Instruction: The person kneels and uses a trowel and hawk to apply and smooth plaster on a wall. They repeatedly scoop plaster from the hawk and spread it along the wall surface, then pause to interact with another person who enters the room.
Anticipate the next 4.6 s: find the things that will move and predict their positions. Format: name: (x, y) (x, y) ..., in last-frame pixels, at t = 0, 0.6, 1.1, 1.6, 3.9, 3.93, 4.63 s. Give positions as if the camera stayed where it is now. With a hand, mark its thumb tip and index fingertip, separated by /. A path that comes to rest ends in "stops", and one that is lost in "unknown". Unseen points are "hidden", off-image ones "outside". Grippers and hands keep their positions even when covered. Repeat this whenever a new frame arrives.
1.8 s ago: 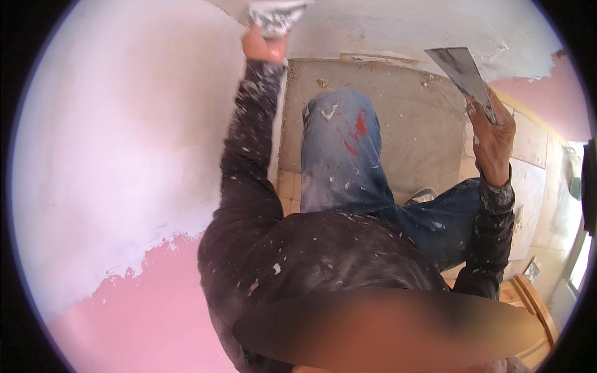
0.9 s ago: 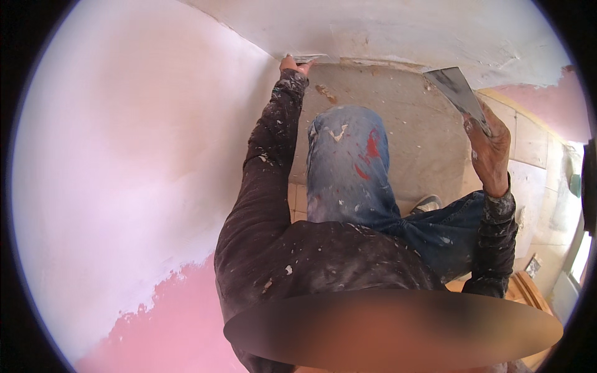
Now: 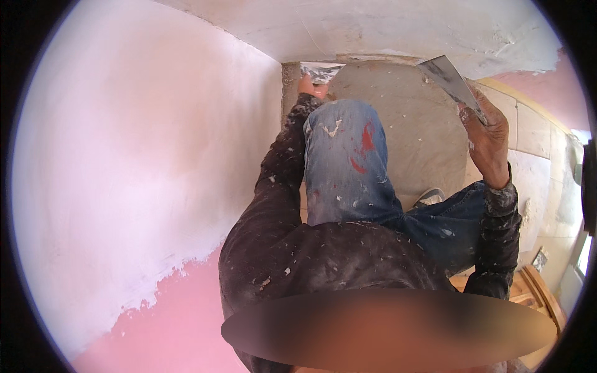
plaster-coated steel putty blade: (320, 73) (326, 56) outside (316, 7) (512, 140) (508, 131) (443, 82)
gray steel putty blade: (452, 84) (454, 86) (476, 81) (530, 195) (518, 147) (520, 150) (483, 72)
left hand: (314, 69)/(317, 63) (310, 49)/(318, 43) outside (292, 3)/outside (478, 168)/(516, 145) (475, 161)/(512, 140) (411, 44)/(440, 42)
right hand: (461, 107)/(458, 82) (467, 113)/(460, 81) (489, 113)/(485, 79) (524, 207)/(532, 199) (532, 142)/(520, 123) (538, 150)/(526, 129) (500, 116)/(485, 81)

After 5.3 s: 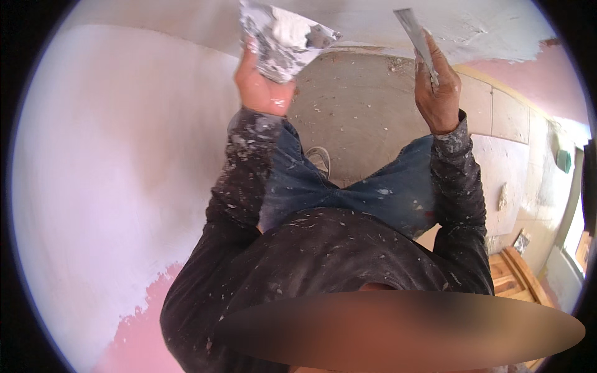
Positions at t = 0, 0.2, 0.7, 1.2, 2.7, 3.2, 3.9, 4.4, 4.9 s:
plaster-coated steel putty blade: (285, 42) (329, 64) (314, 62) (313, 42) (314, 41) (312, 50) (317, 42) outside (326, 55)
gray steel putty blade: (416, 39) (394, 7) (421, 27) (417, 26) (408, 27) (413, 28) (409, 28) (415, 19) (417, 29)
left hand: (252, 30)/(271, 13) (311, 62)/(317, 56) (322, 74)/(304, 64) (318, 49)/(298, 42) (317, 43)/(292, 34) (320, 56)/(301, 50) (303, 29)/(305, 32) outside (332, 68)/(318, 60)
right hand: (418, 54)/(413, 21) (397, 32)/(400, 4) (420, 55)/(427, 25) (417, 52)/(421, 24) (415, 50)/(417, 22) (422, 51)/(423, 23) (426, 53)/(418, 19) (428, 43)/(423, 12) (429, 52)/(425, 20)

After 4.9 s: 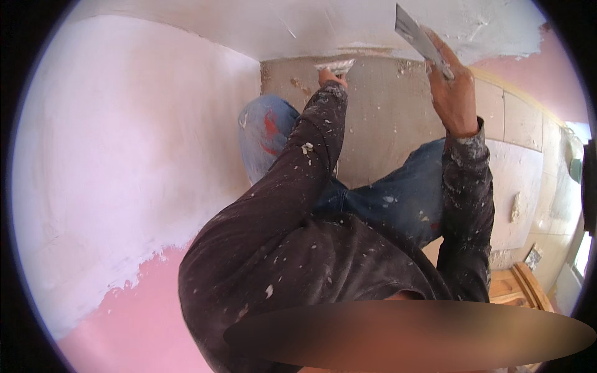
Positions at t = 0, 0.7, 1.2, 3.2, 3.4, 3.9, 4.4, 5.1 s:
plaster-coated steel putty blade: (336, 67) (314, 20) (292, 38) (290, 65) (346, 57) (233, 7) (283, 72) (254, 20)
gray steel putty blade: (420, 39) (414, 40) (407, 42) (395, 65) (440, 70) (418, 70) (416, 76) (411, 83)
left hand: (342, 80)/(327, 73) (285, 5)/outside (268, 24)/(278, 22) (297, 64)/(295, 62) (338, 50)/(333, 51) (236, 7)/(230, 1) (271, 70)/(281, 64) (240, 15)/(250, 9)
right hand: (433, 62)/(426, 29) (433, 64)/(421, 30) (423, 63)/(412, 33) (420, 78)/(406, 46) (449, 86)/(442, 58) (434, 88)/(423, 56) (430, 90)/(418, 62) (426, 95)/(410, 66)

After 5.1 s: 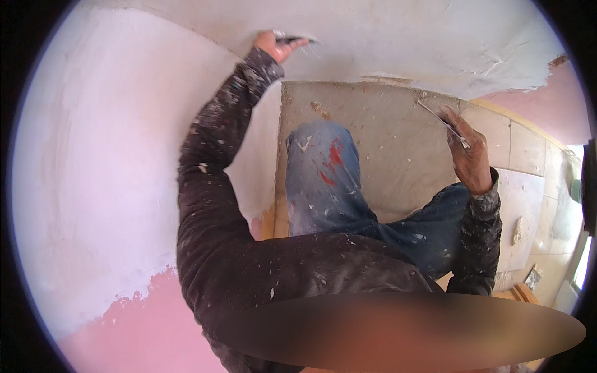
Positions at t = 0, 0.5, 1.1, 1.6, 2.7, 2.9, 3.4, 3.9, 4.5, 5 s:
plaster-coated steel putty blade: (293, 39) (311, 89) (304, 63) (274, 45) outside outside (411, 88) (383, 55) (364, 49) (467, 85)
gray steel putty blade: (442, 123) (442, 123) (437, 120) (443, 126) (447, 124) (470, 102) (489, 102) (497, 106) (364, 9) (320, 70)
left hand: (281, 31)/(290, 27) (300, 87)/(305, 81) (295, 57)/(303, 53) (261, 53)/(269, 40) outside (306, 3)/outside (398, 88)/(401, 82) (368, 63)/(372, 46) (323, 58)/(355, 40) (314, 81)/(291, 55)
right hand: (454, 134)/(443, 108) (452, 134)/(442, 108) (448, 132)/(441, 109) (453, 137)/(446, 114) (457, 137)/(453, 114) (470, 128)/(467, 113) (486, 125)/(483, 111) (492, 132)/(489, 119) (365, 102)/(359, 76) (473, 117)/(465, 101)

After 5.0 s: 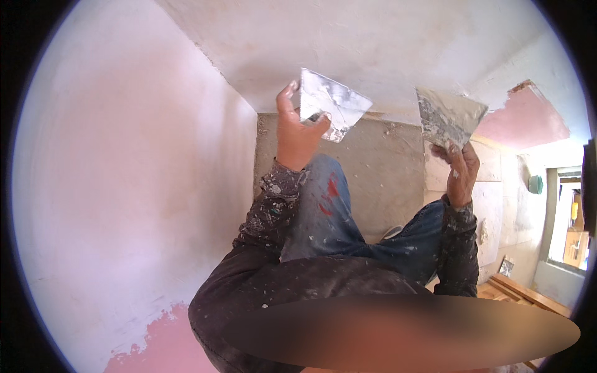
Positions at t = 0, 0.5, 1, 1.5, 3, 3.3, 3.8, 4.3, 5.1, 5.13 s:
plaster-coated steel putty blade: (448, 118) (429, 98) (395, 128) (419, 130) (348, 132) (348, 134) (369, 115) (361, 131) stops
gray steel putty blade: (331, 103) (367, 111) (365, 106) (351, 96) (251, 122) (244, 125) (256, 116) (263, 113) (253, 117) (256, 115)
left hand: (326, 113)/(304, 85) (346, 112)/(351, 95) (358, 108)/(371, 105) (326, 99)/(334, 83) (236, 94)/(233, 88) (242, 90)/(240, 85) (244, 89)/(240, 82) (247, 85)/(245, 79) (242, 88)/(238, 83) (243, 87)/(239, 82)
right hand: (453, 142)/(445, 130) (447, 131)/(448, 111) (419, 160)/(409, 142) (434, 146)/(427, 130) (357, 133)/(350, 131) (359, 138)/(359, 133) (369, 113)/(363, 111) (363, 131)/(362, 129) stops

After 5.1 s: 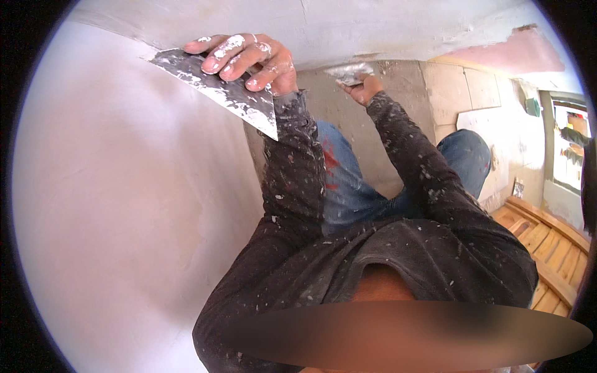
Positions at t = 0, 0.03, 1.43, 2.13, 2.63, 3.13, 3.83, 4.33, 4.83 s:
plaster-coated steel putty blade: (350, 73) (352, 74) (354, 63) (334, 76) (311, 31) hidden (358, 74) (342, 2) (376, 58)
gray steel putty blade: (227, 89) (231, 84) (236, 68) (232, 70) (217, 84) (281, 29) (259, 25) (225, 35) (222, 41)
left hand: (200, 55)/(191, 50) (200, 53)/(192, 47) (201, 42)/(195, 37) (197, 45)/(189, 40) (191, 57)/(180, 52) (241, 15)/outside (234, 22)/outside (210, 41)/(210, 6) (209, 40)/(209, 5)
right hand: (362, 70)/(354, 69) (359, 72)/(353, 72) (348, 56)/(340, 58) (335, 74)/(330, 71) (322, 23)/(309, 25) (485, 0)/outside (360, 70)/(355, 70) outside (381, 59)/(373, 53)

